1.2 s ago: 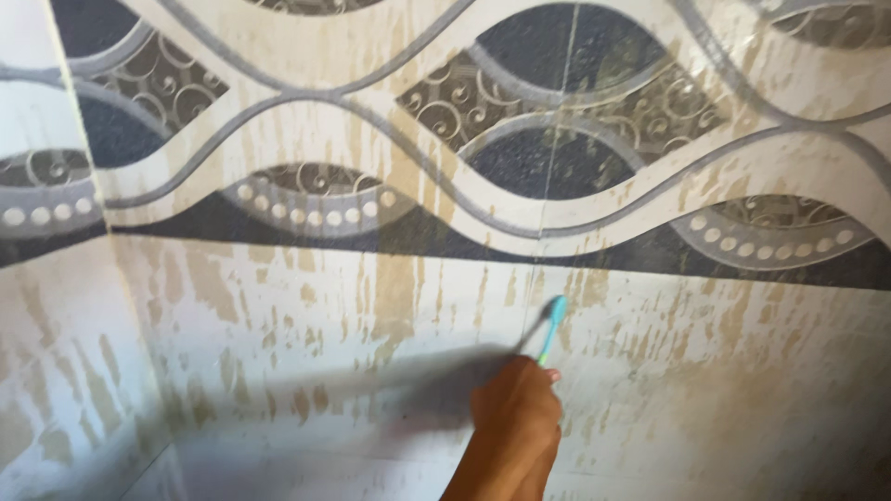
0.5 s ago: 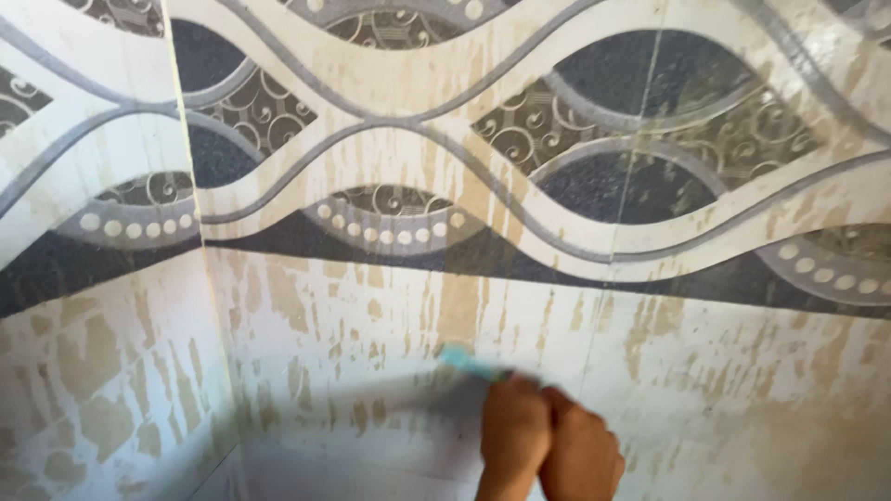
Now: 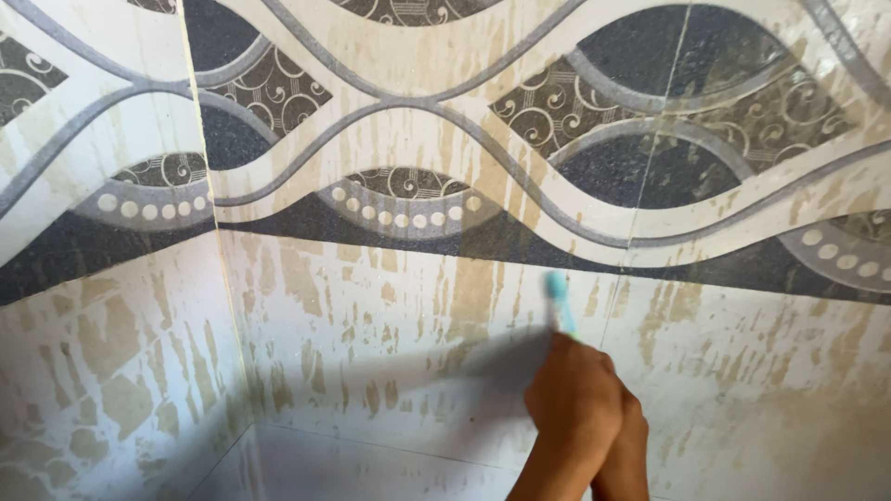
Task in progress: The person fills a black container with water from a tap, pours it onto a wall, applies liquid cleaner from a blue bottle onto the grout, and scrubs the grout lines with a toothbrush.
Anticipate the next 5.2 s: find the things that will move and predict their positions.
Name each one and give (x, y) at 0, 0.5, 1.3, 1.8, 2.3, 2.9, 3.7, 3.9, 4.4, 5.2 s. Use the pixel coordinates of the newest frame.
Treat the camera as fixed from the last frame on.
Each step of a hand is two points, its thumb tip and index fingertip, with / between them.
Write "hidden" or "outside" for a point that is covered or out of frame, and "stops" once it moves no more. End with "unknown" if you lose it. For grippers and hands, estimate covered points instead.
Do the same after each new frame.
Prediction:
turquoise and yellow toothbrush: (562, 315) (688, 358) (583, 317) (614, 362) (700, 321) (753, 300) (839, 319) (778, 408) (743, 413) (721, 438)
left hand: (587, 347)/(577, 364) (677, 414)/(661, 408) (574, 359)/(578, 351) (589, 374)/(589, 376) (636, 325)/(656, 324) (714, 346)/(713, 353) (784, 335)/(785, 344) (743, 401)/(738, 409) (702, 429)/(696, 422) (644, 314)/(651, 328)
right hand: (571, 404)/(573, 383) (586, 410)/(585, 401) (722, 351)/(699, 356) (734, 416)/(725, 433) (788, 425)/(785, 445) (824, 449)/(843, 485) (863, 477)/outside (866, 483)/outside (782, 483)/(754, 492) (700, 431)/(681, 424)

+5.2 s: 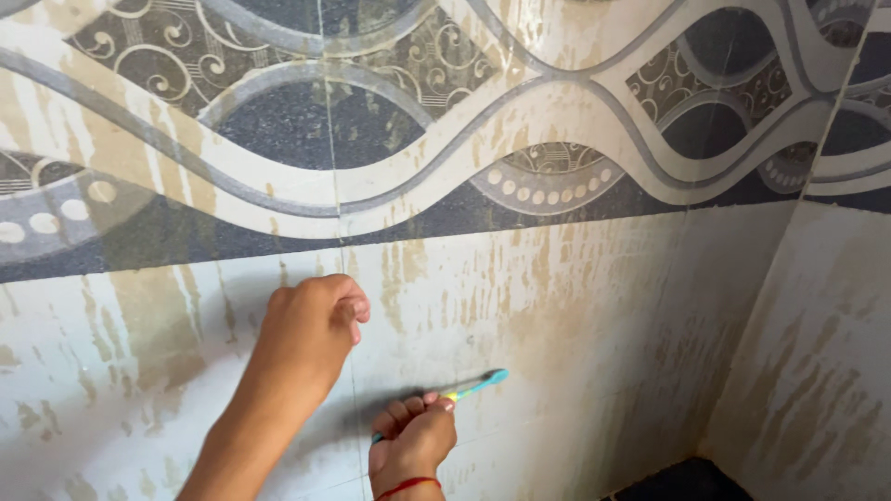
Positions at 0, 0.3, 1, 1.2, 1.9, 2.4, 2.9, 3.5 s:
turquoise and yellow toothbrush: (459, 394) (449, 394) (458, 414) (441, 412) (438, 425) (400, 461) (385, 456) (432, 403)
left hand: (348, 307)/(359, 320) (368, 303)/(359, 330) (380, 345)/(390, 350) (382, 350)/(393, 357) (375, 377)/(389, 381) (369, 384)/(379, 395) (375, 368)/(379, 372) (288, 319)/(310, 310)
right hand: (444, 395)/(427, 397) (443, 397)/(417, 406) (449, 415)/(427, 424) (430, 429)/(409, 438) (435, 434)/(411, 448) (389, 475)/(364, 490) (382, 469)/outside (410, 423)/(393, 445)

